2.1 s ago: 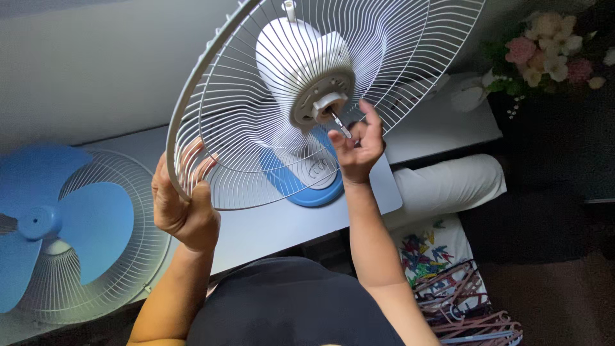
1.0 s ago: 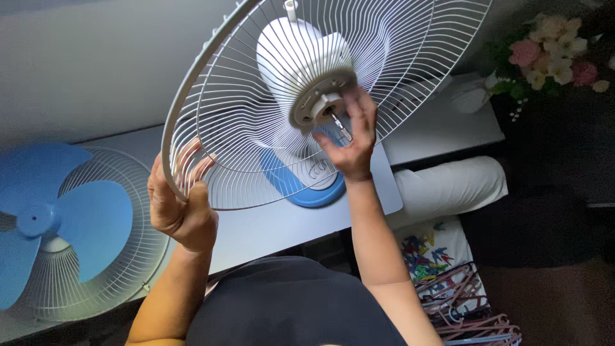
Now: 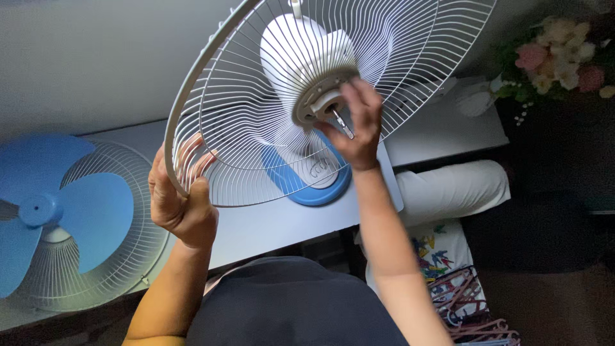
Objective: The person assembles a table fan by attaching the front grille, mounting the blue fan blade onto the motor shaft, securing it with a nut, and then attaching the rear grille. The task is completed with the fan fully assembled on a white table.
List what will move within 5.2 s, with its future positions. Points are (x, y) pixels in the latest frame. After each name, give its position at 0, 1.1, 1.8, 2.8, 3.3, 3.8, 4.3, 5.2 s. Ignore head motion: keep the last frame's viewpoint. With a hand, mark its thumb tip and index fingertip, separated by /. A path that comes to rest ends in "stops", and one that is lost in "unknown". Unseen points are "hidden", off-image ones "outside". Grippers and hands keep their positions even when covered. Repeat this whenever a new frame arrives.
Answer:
white wire rear fan grille: (317, 88) (310, 90) (315, 89) (334, 85) (335, 86) (329, 82) (327, 83) (322, 84)
left hand: (200, 179)/(161, 169) (200, 181)/(166, 160) (200, 181)/(167, 165) (217, 181)/(181, 171) (218, 185)/(186, 171) (215, 183)/(192, 160) (211, 183)/(181, 164) (211, 181)/(176, 166)
right hand: (313, 120)/(346, 89) (318, 108)/(335, 98) (317, 106)/(332, 100) (320, 127)/(352, 112) (316, 122)/(342, 107) (312, 114)/(351, 85) (311, 122)/(341, 94) (306, 113)/(342, 88)

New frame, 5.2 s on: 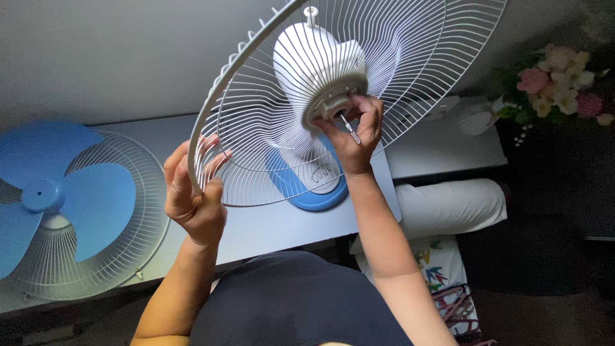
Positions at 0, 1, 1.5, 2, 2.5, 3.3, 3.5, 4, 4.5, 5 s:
left hand: (215, 179)/(184, 161) (211, 176)/(187, 147) (217, 184)/(186, 169) (218, 183)/(186, 165) (217, 183)/(187, 164) (217, 183)/(189, 159) (220, 185)/(197, 157) (219, 184)/(197, 154) (224, 187)/(196, 167) (228, 189)/(209, 168)
right hand: (313, 120)/(350, 98) (312, 121)/(346, 100) (319, 119)/(332, 110) (316, 120)/(351, 105) (328, 124)/(356, 113) (316, 114)/(350, 100) (321, 113)/(349, 100) (315, 125)/(349, 100) (318, 122)/(349, 105) (329, 120)/(344, 117)

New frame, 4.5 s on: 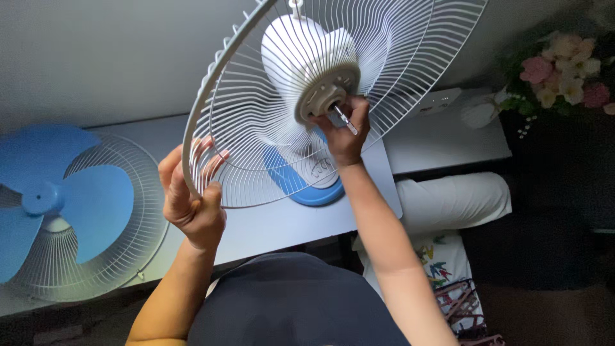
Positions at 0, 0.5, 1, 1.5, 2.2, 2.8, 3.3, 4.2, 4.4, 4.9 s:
left hand: (215, 185)/(181, 165) (219, 186)/(195, 165) (214, 182)/(181, 161) (208, 181)/(183, 152) (218, 188)/(191, 165) (222, 186)/(199, 164) (217, 176)/(204, 144) (208, 173)/(188, 142) (210, 174)/(194, 143) (210, 180)/(173, 154)
right hand: (311, 117)/(341, 100) (321, 116)/(337, 112) (307, 119)/(338, 107) (307, 108)/(337, 93) (312, 104)/(342, 91) (323, 99)/(349, 94) (315, 113)/(350, 93) (321, 119)/(346, 97) (321, 118)/(347, 98) (328, 121)/(346, 105)

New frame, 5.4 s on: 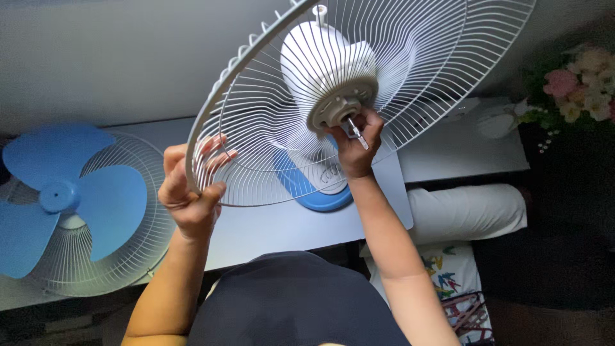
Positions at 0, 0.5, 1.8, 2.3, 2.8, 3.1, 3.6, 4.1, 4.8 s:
white wire rear fan grille: (341, 94) (340, 90) (345, 97) (340, 97) (333, 99) (333, 100) (338, 100) (363, 107) (363, 107)
white plastic grille lock nut: (345, 112) (344, 108) (367, 108) (361, 107) (357, 109) (358, 110) (353, 106) stops
left hand: (223, 186)/(189, 159) (225, 184)/(186, 154) (331, 42)/outside (326, 23)/(332, 19) (324, 22)/(331, 18) (321, 23)/(329, 20) (286, 51)/(279, 28) (239, 191)/(236, 178) (107, 246)/(78, 231)
right hand: (326, 125)/(359, 110) (325, 124)/(357, 106) (342, 116)/(378, 102) (332, 121)/(374, 98) (330, 128)/(361, 108) (328, 124)/(361, 109) (328, 149)/(343, 152) (221, 253)/(208, 257) (154, 208)/(166, 193)

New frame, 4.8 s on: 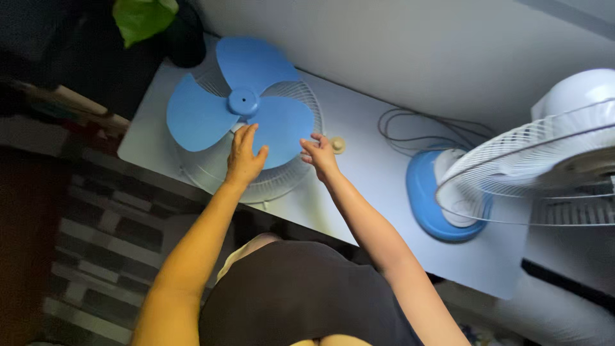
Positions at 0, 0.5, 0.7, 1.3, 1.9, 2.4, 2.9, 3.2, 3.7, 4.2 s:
blue three-blade fan propeller: (244, 101) (220, 84) (230, 92) (244, 104) (337, 207) (467, 276) (573, 242) outside outside outside
left hand: (266, 148)/(255, 124) (264, 145)/(268, 131) (266, 165)/(270, 145) (241, 121)/(221, 104) (330, 218)/(332, 208) (465, 297)/(461, 271) (529, 263)/(560, 243) (559, 242)/outside (556, 189)/(611, 171) (600, 232)/outside
right hand: (302, 141)/(310, 134) (281, 121)/(295, 121) (281, 119)/(298, 114) (313, 114)/(315, 110) (418, 203)/(418, 201) (510, 292)/(547, 303) (520, 268)/outside (589, 245)/(607, 233) (603, 234)/outside (607, 252)/outside

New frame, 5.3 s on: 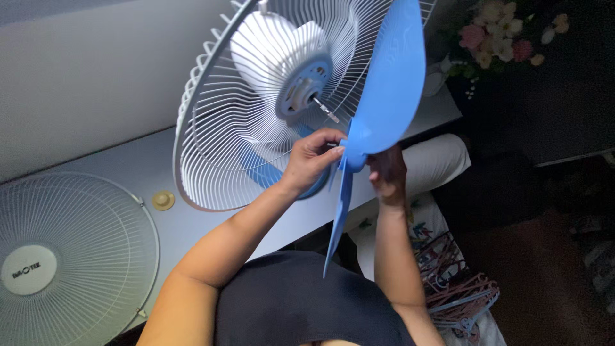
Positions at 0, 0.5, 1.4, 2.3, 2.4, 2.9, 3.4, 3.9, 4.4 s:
blue three-blade fan propeller: (355, 152) (356, 143) (353, 134) (355, 135) (354, 135) (355, 138) (367, 147) (381, 150) (349, 146)
left hand: (343, 151)/(347, 142) (335, 155)/(342, 147) (329, 168)/(334, 159) (341, 143)/(346, 134) (339, 144)/(344, 135) (336, 148)/(340, 138) (360, 150)/(359, 141) (361, 147)/(366, 140) (319, 122)/(321, 111)
right hand: (370, 175)/(376, 140) (331, 169)/(384, 132) (337, 165)/(358, 145) (343, 162)/(386, 128) (340, 163)/(384, 127) (335, 166)/(381, 124) (372, 173)/(399, 138) (380, 182)/(402, 136) (325, 167)/(373, 126)

